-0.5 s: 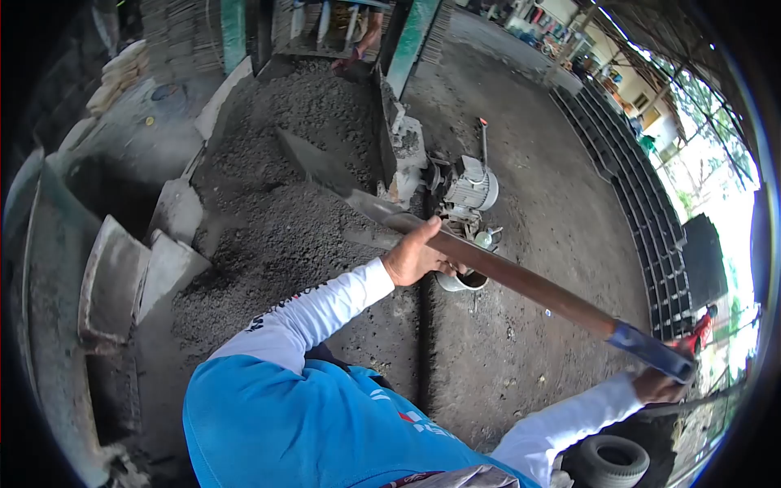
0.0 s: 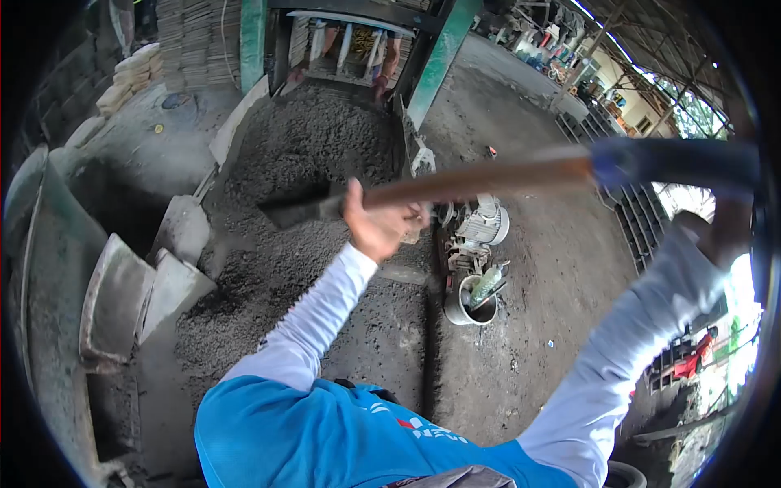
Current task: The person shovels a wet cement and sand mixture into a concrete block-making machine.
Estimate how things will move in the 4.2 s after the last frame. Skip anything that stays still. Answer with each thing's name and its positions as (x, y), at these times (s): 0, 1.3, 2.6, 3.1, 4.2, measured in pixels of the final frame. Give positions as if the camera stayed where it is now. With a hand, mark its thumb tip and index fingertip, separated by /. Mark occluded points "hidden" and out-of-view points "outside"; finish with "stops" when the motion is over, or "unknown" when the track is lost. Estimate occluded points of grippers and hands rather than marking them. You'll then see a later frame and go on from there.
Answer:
shovel with wooden shaft and blue D-handle: (439, 187) (335, 426) outside outside (117, 390)
left hand: (348, 181)/(411, 190) (290, 421)/(297, 425) (311, 483)/(319, 481) outside (97, 351)/(104, 356)

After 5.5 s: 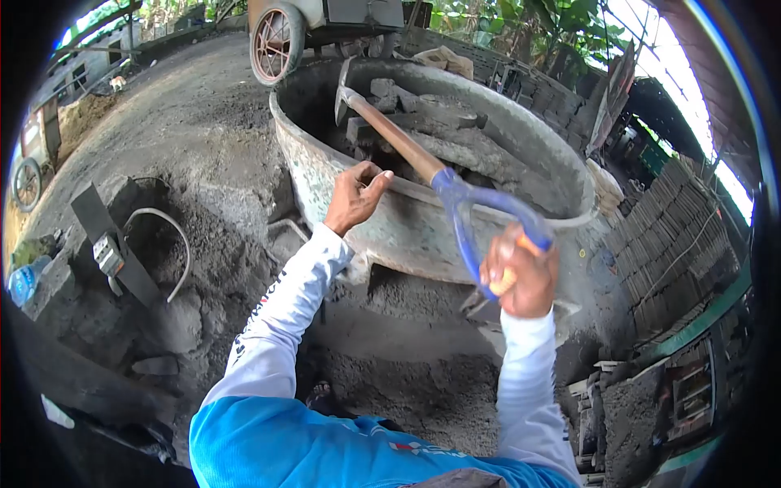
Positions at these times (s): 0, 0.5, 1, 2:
shovel with wooden shaft and blue D-handle: (392, 133) (310, 35) (341, 80) (412, 344)
left hand: (388, 176)/(379, 185) (341, 122)/(338, 122) (342, 127)/(341, 126) (405, 320)/(448, 319)
right hand: (510, 244)/(510, 248) (360, 4)/(366, 8) (374, 75)/(378, 77) (450, 472)/(445, 467)

